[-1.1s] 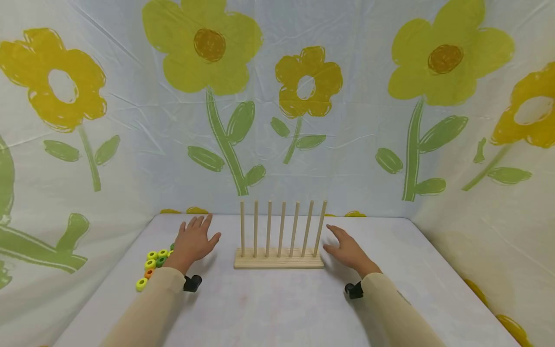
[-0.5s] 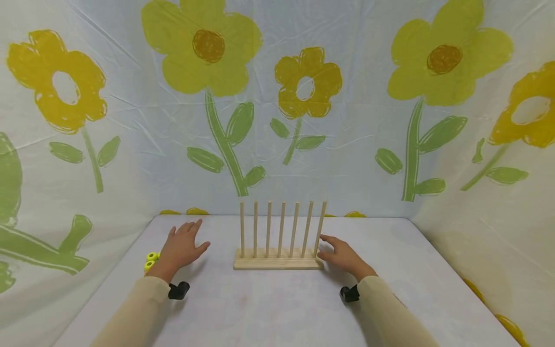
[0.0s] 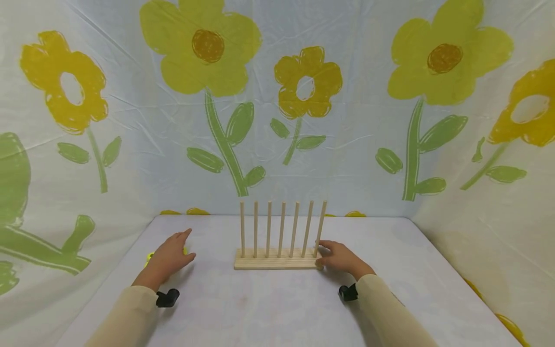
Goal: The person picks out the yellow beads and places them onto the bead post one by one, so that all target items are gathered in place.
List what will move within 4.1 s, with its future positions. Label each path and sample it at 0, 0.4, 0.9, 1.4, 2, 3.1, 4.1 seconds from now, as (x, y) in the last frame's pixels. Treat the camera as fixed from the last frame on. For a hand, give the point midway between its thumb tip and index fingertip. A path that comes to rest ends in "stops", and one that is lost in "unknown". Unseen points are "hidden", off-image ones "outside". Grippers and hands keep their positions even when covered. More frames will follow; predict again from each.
yellow bead: hidden hidden (183, 259) (184, 259) (190, 252) (206, 237) (228, 221)
left hand: (192, 244) (187, 254) (182, 262) (181, 262) (191, 256) (208, 239) (230, 221)

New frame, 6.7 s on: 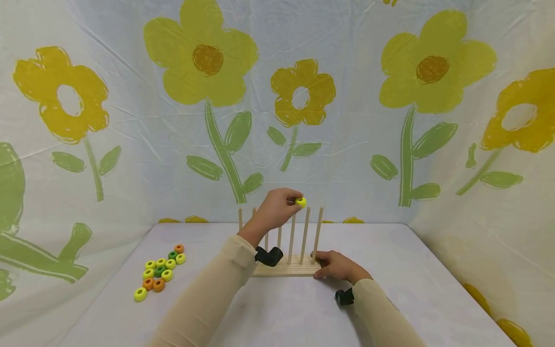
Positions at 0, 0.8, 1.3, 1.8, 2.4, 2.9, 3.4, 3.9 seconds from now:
yellow bead: (301, 202) (313, 203) (320, 204) (323, 204) (313, 260) stops
left hand: (304, 202) (317, 203) (324, 204) (327, 204) (326, 208) (323, 204) (312, 202) (298, 203)

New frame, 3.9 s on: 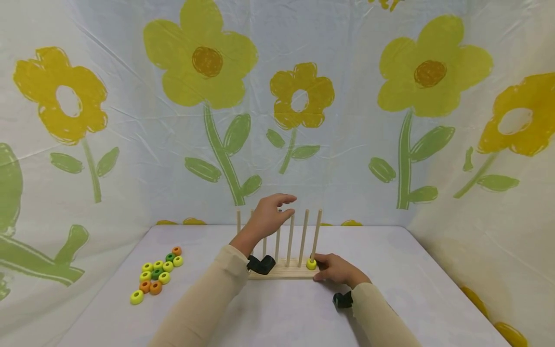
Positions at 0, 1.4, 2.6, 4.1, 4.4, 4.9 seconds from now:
left hand: (297, 205) (259, 207) (208, 228) (172, 264) (168, 272) (166, 278)

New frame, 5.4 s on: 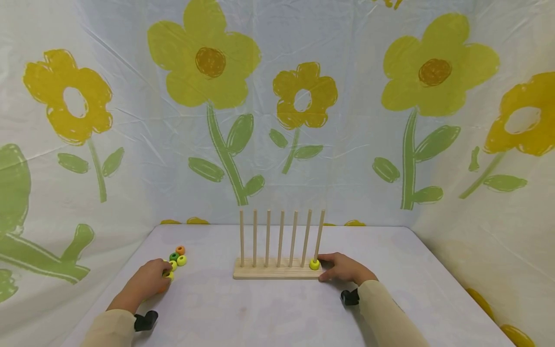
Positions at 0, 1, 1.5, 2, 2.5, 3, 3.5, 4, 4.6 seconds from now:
yellow bead: (171, 275) (175, 269) (183, 259) (197, 250) (207, 244) (221, 237) (235, 238) (246, 235) (264, 231)
left hand: (168, 278) (178, 272) (189, 260) (200, 251) (210, 244) (224, 240) (238, 240) (250, 238) (267, 232)

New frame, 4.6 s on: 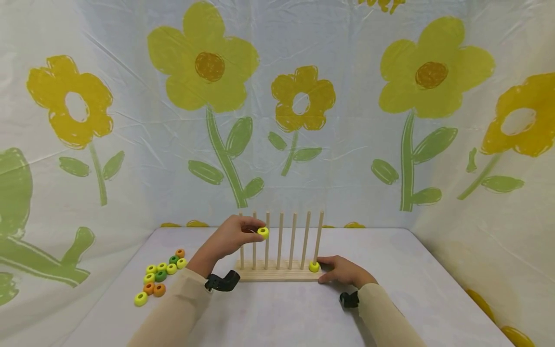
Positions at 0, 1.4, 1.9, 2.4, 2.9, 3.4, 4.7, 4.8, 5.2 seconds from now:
yellow bead: (263, 232) (297, 216) (310, 213) (317, 208) (320, 207) (322, 209) (315, 262) stops
left hand: (266, 234) (300, 216) (313, 213) (320, 208) (324, 207) (326, 209) (323, 209) (321, 207) (309, 205)

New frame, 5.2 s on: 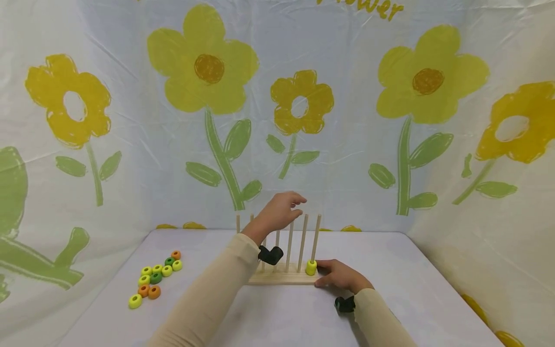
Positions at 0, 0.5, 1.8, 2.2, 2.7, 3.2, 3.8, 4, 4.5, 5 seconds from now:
left hand: (307, 208) (289, 208) (226, 223) (207, 234) (189, 248) (169, 265) (151, 285) (147, 293) (137, 306) (136, 308)

